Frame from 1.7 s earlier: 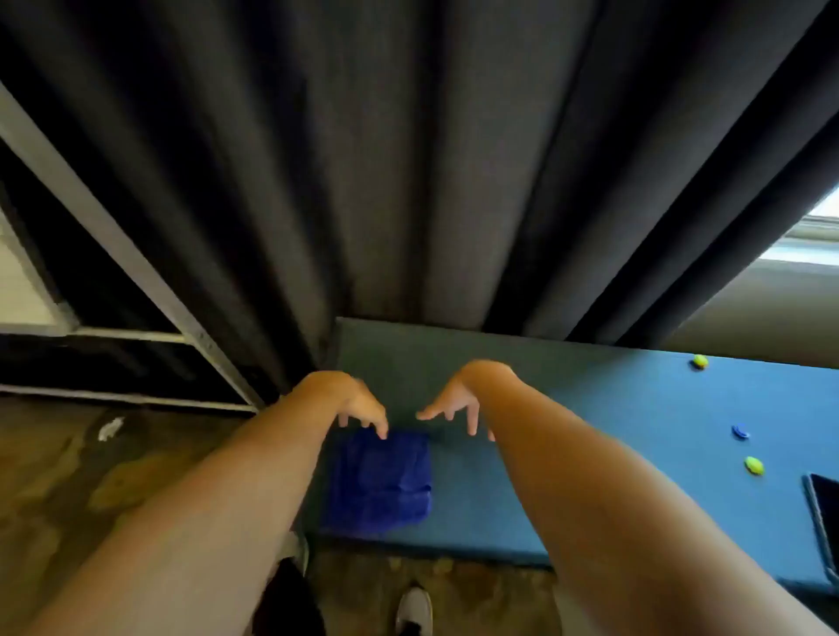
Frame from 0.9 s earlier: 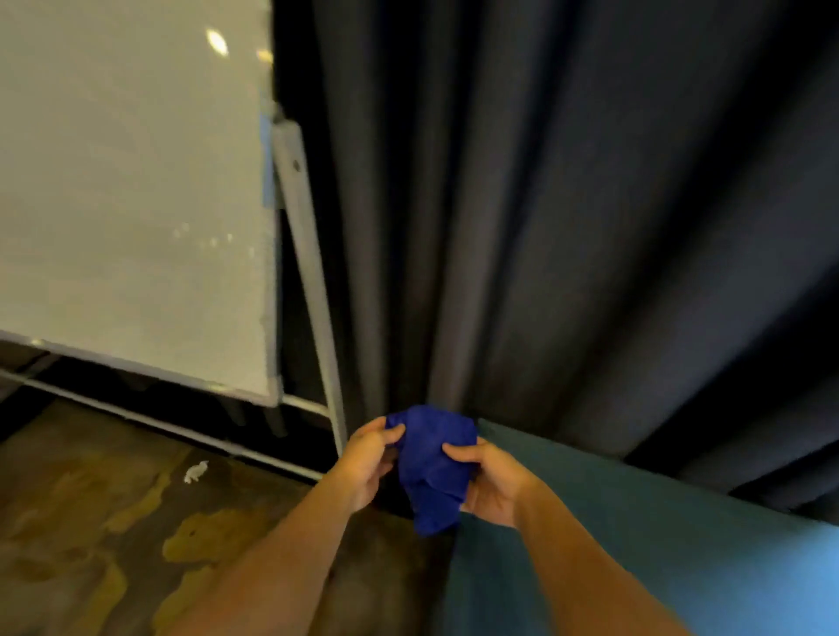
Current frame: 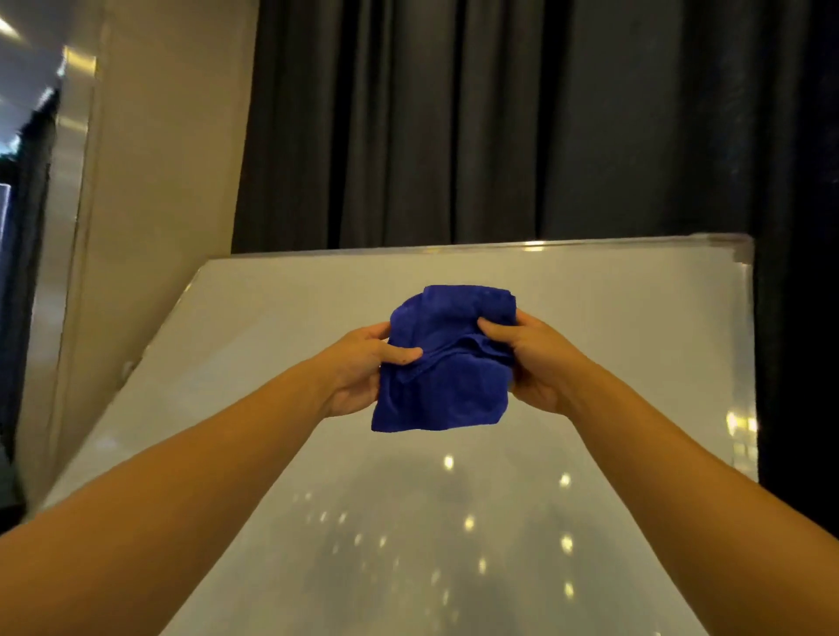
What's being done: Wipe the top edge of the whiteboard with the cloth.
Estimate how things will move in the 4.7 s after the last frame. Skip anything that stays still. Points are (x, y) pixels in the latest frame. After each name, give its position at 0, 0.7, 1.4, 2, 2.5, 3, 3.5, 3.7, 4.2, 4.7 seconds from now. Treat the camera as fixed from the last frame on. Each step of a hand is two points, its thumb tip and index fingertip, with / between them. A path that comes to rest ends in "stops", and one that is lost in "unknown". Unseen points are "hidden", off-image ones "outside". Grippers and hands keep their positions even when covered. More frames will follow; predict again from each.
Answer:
blue cloth: (447, 359) (441, 240) (435, 242) (487, 241) (473, 244) (591, 237) (651, 245) (666, 242) (650, 312) (665, 259)
left hand: (426, 354)/(429, 330) (427, 235)/(440, 231) (419, 258)/(420, 239) (436, 280)/(425, 241) (443, 283)/(431, 245) (489, 276)/(471, 238) (569, 303)/(535, 256) (575, 300)/(545, 250) (630, 356)/(626, 282) (627, 361)/(613, 283)
right hand: (474, 323)/(465, 311) (497, 230)/(473, 228) (444, 267)/(464, 235) (486, 259)/(517, 233) (480, 268)/(496, 238) (578, 267)/(611, 230) (634, 272)/(661, 236) (646, 264)/(682, 231) (636, 335)/(694, 312) (647, 280)/(713, 254)

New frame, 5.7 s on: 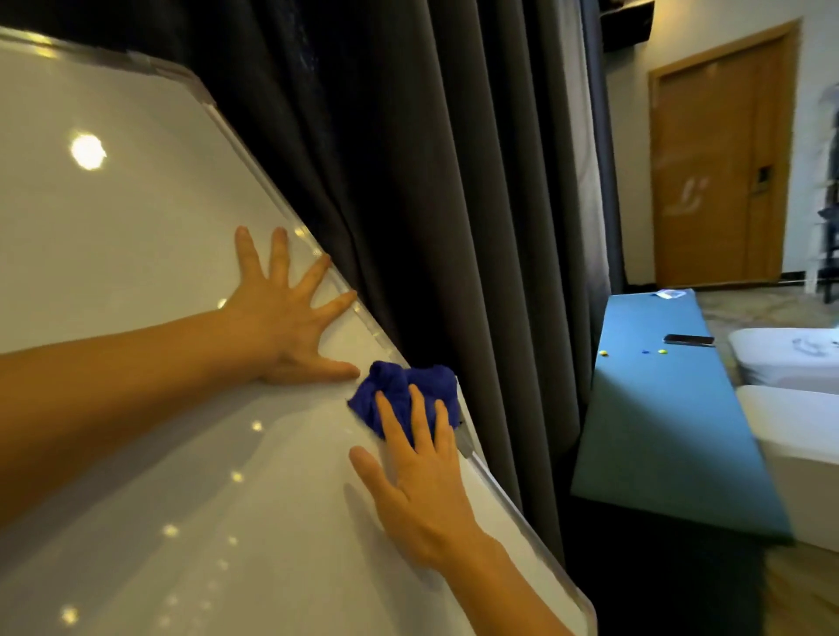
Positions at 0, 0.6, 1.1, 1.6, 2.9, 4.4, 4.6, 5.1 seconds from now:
blue cloth: (406, 399) (475, 455) (477, 466) (467, 496) (528, 633) outside outside outside
left hand: (364, 367)/(360, 282) (411, 444)/(413, 352) (436, 476)/(428, 379) (440, 607)/(441, 482) outside/(493, 565) outside outside outside
right hand: (353, 452)/(384, 391) (428, 477)/(478, 437) (426, 499)/(455, 453) (433, 510)/(445, 476) (528, 626)/(515, 626) outside outside outside

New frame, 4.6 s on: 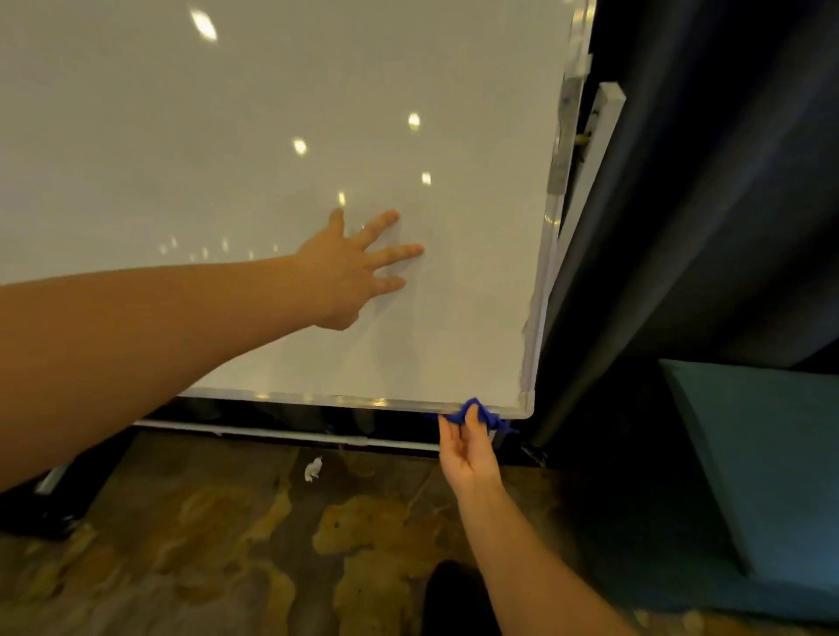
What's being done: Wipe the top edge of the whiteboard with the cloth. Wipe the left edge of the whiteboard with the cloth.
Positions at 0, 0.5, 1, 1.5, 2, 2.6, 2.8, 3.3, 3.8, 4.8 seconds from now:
blue cloth: (477, 417) (469, 429) (414, 321) (401, 385) (418, 392) (316, 388) (435, 404) (401, 399) (362, 393) (329, 386)
left hand: (359, 301)/(407, 273) (371, 383)/(341, 413) (382, 386)/(427, 387) (392, 393)/(402, 384) (420, 398)/(426, 384) (461, 335)/(449, 393) (456, 324)/(446, 388) (462, 315)/(441, 390) (456, 307)/(430, 379) (383, 303)/(365, 360)
right hand: (467, 410)/(464, 408) (474, 417)/(469, 416) (445, 354)/(428, 343) (392, 370)/(352, 388) (430, 389)/(411, 419) (353, 386)/(330, 406) (450, 378)/(448, 391) (438, 382)/(404, 404) (416, 381)/(369, 396) (383, 378)/(341, 389)

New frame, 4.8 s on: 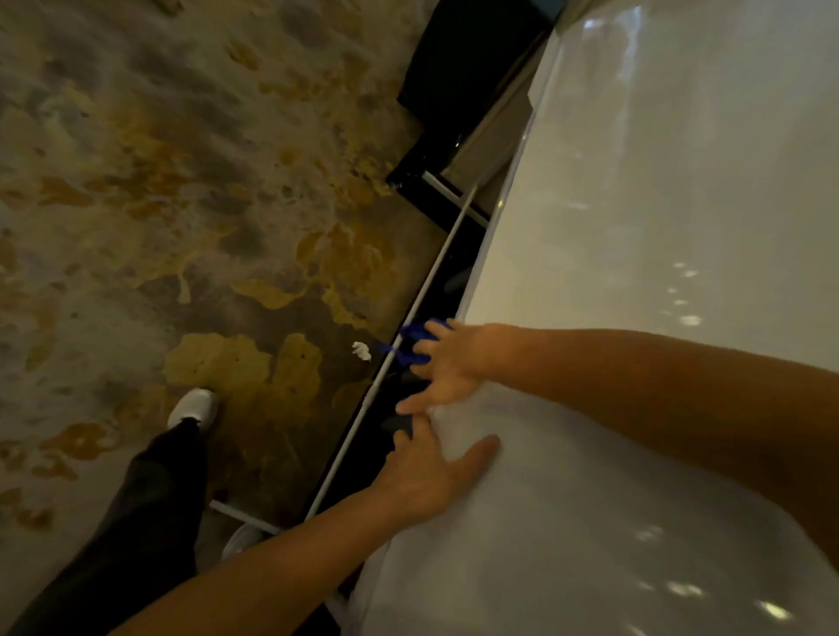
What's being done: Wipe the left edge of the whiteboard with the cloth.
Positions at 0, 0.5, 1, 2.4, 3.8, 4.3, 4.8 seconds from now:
blue cloth: (417, 344) (450, 269) (484, 222) (558, 106) (574, 55) (579, 41) (576, 3)
left hand: (504, 433)/(435, 397) (522, 339)/(493, 323) (549, 268)/(499, 255) (542, 104)/(533, 119) (577, 29)/(579, 54) (578, 50)/(585, 60) (579, 11)/(577, 34)
right hand: (400, 409)/(411, 362) (432, 310)/(447, 297) (474, 244)/(486, 246) (564, 110)/(559, 105) (578, 49)/(577, 53) (581, 39)/(584, 38) outside/(578, 4)

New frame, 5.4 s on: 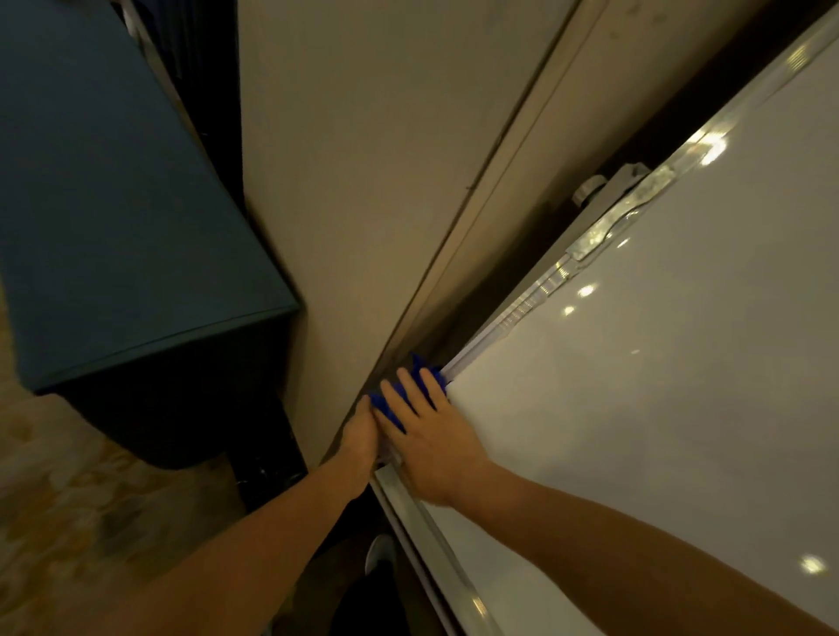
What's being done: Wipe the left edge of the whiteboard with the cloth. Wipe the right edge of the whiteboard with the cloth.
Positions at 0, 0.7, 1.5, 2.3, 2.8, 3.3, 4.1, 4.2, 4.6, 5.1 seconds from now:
blue cloth: (408, 391) (474, 354) (584, 268) (755, 104) (752, 69) (805, 27) outside outside outside outside
left hand: (370, 395)/(396, 404) (453, 449)/(397, 393) (559, 374)/(509, 297) (748, 327)/(702, 208) (816, 250)/(747, 155) outside/(791, 88) outside outside outside outside
right hand: (392, 454)/(376, 403) (461, 398)/(448, 349) (576, 318)/(568, 251) (676, 165)/(728, 89) (703, 124)/(728, 54) outside outside outside outside outside

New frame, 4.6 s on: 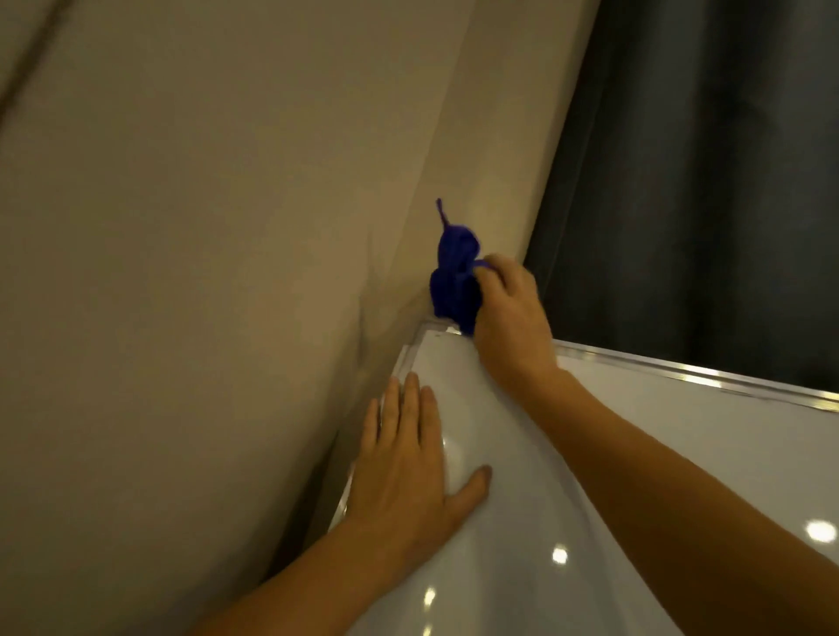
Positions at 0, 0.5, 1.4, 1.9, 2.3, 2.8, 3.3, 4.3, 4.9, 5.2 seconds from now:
blue cloth: (458, 278) (542, 310) (803, 369) outside outside outside outside outside outside outside
left hand: (491, 465)/(424, 375) (521, 456)/(457, 362) (777, 443)/(686, 339) outside outside outside outside outside unknown
right hand: (471, 304)/(471, 268) (525, 352)/(528, 307) (810, 373)/(779, 373) outside outside outside outside outside outside outside

